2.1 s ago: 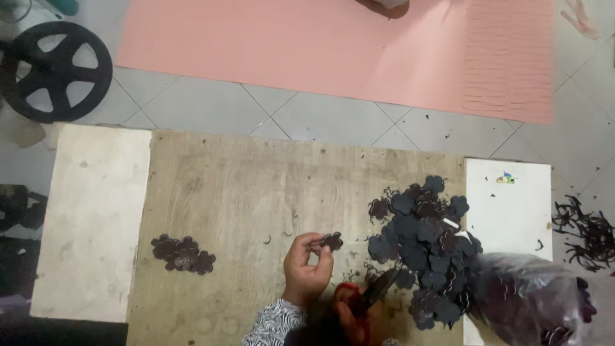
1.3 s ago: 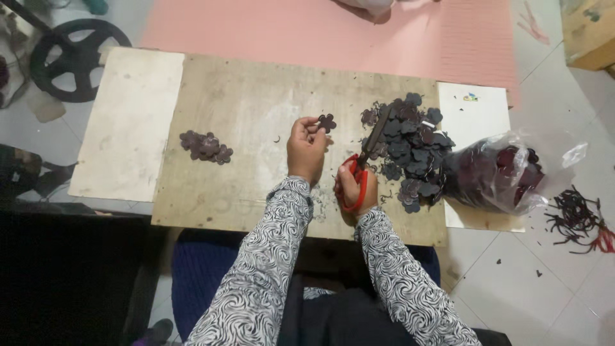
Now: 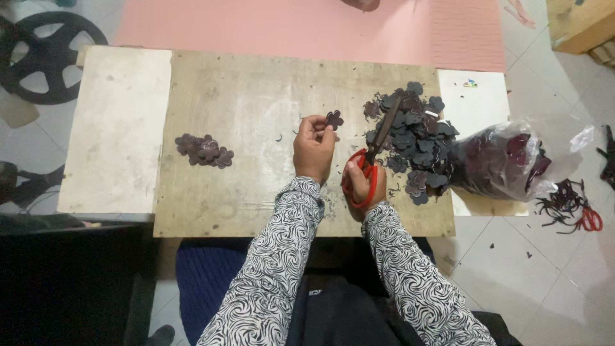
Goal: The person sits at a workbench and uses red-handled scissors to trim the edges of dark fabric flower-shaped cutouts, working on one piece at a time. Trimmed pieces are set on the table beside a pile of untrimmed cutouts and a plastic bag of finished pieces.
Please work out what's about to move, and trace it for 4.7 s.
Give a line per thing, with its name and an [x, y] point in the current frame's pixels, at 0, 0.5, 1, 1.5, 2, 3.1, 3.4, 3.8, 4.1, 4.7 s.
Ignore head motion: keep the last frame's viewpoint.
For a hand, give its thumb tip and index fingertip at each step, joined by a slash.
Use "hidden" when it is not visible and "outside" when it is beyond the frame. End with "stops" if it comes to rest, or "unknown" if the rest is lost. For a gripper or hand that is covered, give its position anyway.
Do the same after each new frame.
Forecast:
red-handled scissors: [370, 156] [366, 155] [371, 155] [416, 143] [371, 164] [362, 193] [364, 200] [373, 196] [373, 195] [374, 191]
dark maroon flower cutout: [334, 119] [330, 119] [329, 128] [347, 147] [330, 144] [342, 157] [355, 173] [358, 170] [352, 164] [348, 159]
left hand: [331, 126]/[327, 120] [327, 126]/[322, 117] [326, 134]/[322, 122] [341, 155]/[338, 137] [330, 145]/[333, 141] [334, 156]/[338, 149] [346, 165]/[348, 163] [352, 170]/[352, 164] [352, 175]/[346, 142] [339, 176]/[339, 138]
right hand: [352, 163]/[349, 168] [348, 162]/[346, 169] [350, 161]/[346, 167] [361, 151]/[371, 148] [337, 184]/[345, 178] [337, 227]/[335, 182] [340, 233]/[334, 194] [349, 231]/[343, 190] [345, 228]/[342, 192] [347, 223]/[345, 181]

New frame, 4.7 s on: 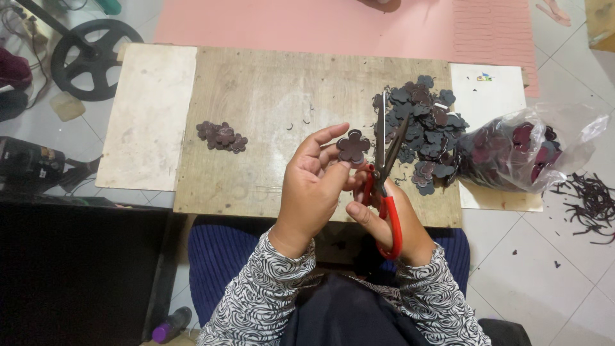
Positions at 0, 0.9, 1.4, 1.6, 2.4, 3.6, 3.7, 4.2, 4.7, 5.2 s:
red-handled scissors: [380, 179] [440, 159] [442, 160] [432, 163] [359, 191] [360, 187] stops
dark maroon flower cutout: [354, 146] [367, 165] [366, 164] [361, 162] [342, 157] [355, 167] stops
left hand: [344, 162]/[346, 126] [373, 185]/[356, 138] [363, 180]/[356, 155] [357, 168]/[360, 157] [338, 159]/[337, 143] [351, 165]/[341, 166] stops
right hand: [351, 208]/[353, 170] [381, 161]/[393, 151] [379, 164]/[393, 154] [376, 169]/[386, 160] [329, 219]/[335, 176] [335, 203]/[333, 176] [335, 202]/[333, 177] [336, 198]/[333, 174] stops

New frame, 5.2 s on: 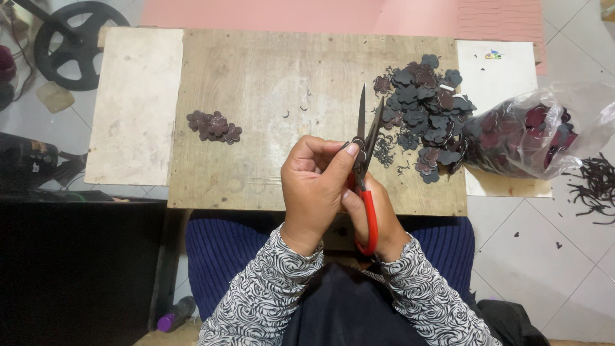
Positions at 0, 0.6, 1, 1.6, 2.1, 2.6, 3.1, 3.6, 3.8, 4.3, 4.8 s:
dark maroon flower cutout: [356, 151] [348, 148] [343, 147] [335, 146] [337, 150] [336, 149] [333, 142] [333, 148] stops
left hand: [353, 150]/[342, 152] [344, 147]/[334, 144] [339, 147]/[331, 144] [334, 145]/[332, 136] [338, 146]/[335, 139] [338, 147]/[334, 140] [336, 148]/[332, 124] [336, 151]/[327, 126] stops
right hand: [341, 190]/[334, 164] [341, 191]/[339, 188] [341, 192]/[342, 193] [347, 196]/[345, 198] [346, 195]/[344, 199] [351, 194]/[346, 203] [355, 196]/[347, 200] [350, 201]/[348, 200] [352, 199]/[348, 199] [350, 206]/[343, 198] [349, 204]/[346, 202]

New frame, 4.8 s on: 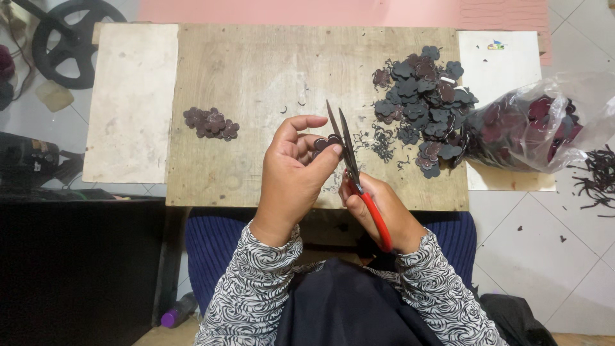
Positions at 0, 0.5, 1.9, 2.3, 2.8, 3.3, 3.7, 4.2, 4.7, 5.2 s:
red-handled scissors: [353, 172] [354, 174] [411, 152] [434, 158] [439, 156] [430, 154] [431, 152] [432, 151] [437, 150] [436, 147]
dark maroon flower cutout: [329, 146] [328, 147] [244, 116] stops
left hand: [336, 150]/[325, 122] [335, 150]/[320, 119] [314, 180]/[266, 133] [361, 189]/[336, 136] [379, 133]/[359, 96] [340, 104]/[301, 77] [407, 117]/[388, 80] [392, 136]/[382, 118] [393, 133]/[382, 115] [384, 116]/[381, 117]
right hand: [348, 202]/[345, 199] [351, 201]/[346, 200] [411, 160]/[389, 169] [426, 167]/[407, 173] [429, 163]/[411, 168] [416, 161]/[403, 166] [418, 159]/[405, 166] [418, 154]/[405, 163] [418, 150]/[406, 160] [416, 147]/[404, 156]

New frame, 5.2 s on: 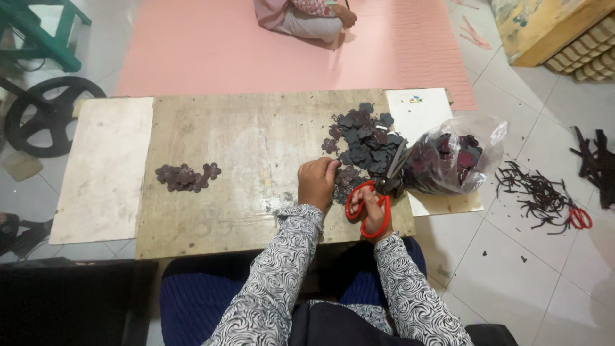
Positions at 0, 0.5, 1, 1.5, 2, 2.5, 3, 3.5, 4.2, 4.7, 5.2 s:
red-handled scissors: [383, 185] [383, 186] [386, 187] [384, 187] [382, 187] [380, 191] [380, 186] [380, 185] [379, 197] [380, 198] [377, 202]
dark maroon flower cutout: hidden [329, 159] [337, 163] [336, 172] [335, 177] [335, 182] [328, 185] [328, 185] [328, 185] [328, 185] [329, 193]
left hand: [336, 163]/[333, 163] [327, 165]/[328, 151] [331, 160]/[332, 162] [328, 163]/[330, 156] [338, 181]/[330, 172] [333, 184]/[328, 175] [327, 246]/[325, 246] [285, 222]/[291, 217] [293, 235]/[299, 232] [307, 247]/[319, 250] [335, 202]/[324, 186]
right hand: [367, 186]/[359, 195] [364, 187]/[355, 197] [366, 187]/[358, 196] [364, 188]/[357, 195] [359, 185]/[352, 194] [350, 189]/[349, 195] [354, 185]/[347, 194] [354, 182]/[348, 190] [352, 197]/[350, 203] [352, 200]/[352, 208] [350, 207]/[348, 214]

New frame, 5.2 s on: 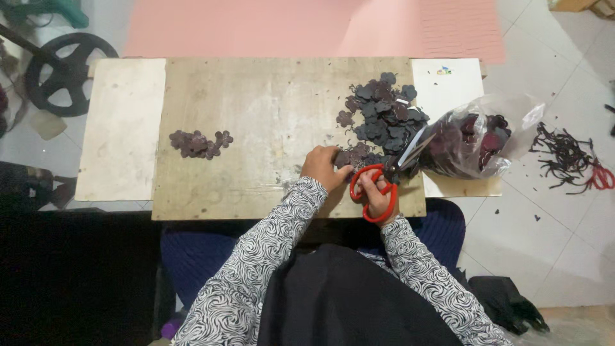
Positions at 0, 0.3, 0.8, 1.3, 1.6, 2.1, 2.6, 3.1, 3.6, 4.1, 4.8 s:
red-handled scissors: [392, 168] [388, 172] [388, 163] [416, 117] [423, 129] [425, 131] [430, 132] [415, 140] [422, 139] [417, 143] [352, 184]
dark maroon flower cutout: [343, 159] [340, 159] [336, 150] [362, 131] [369, 149] [367, 151] [363, 148] [363, 149] [354, 151] [345, 140] [325, 131]
left hand: [349, 168]/[337, 152] [343, 170]/[331, 155] [332, 154]/[330, 149] [353, 130]/[354, 131] [356, 152]/[352, 129] [353, 151]/[346, 144] [363, 162]/[357, 149] [354, 149]/[358, 151] [353, 156]/[355, 155] [340, 153]/[342, 146] [328, 148]/[328, 128]
right hand: [364, 173]/[361, 180] [358, 175]/[359, 180] [359, 172]/[356, 173] [368, 142]/[382, 132] [378, 152]/[392, 142] [378, 145]/[393, 142] [379, 147]/[394, 142] [365, 160]/[382, 151] [371, 158]/[386, 151] [372, 166]/[381, 156] [330, 220]/[326, 190]

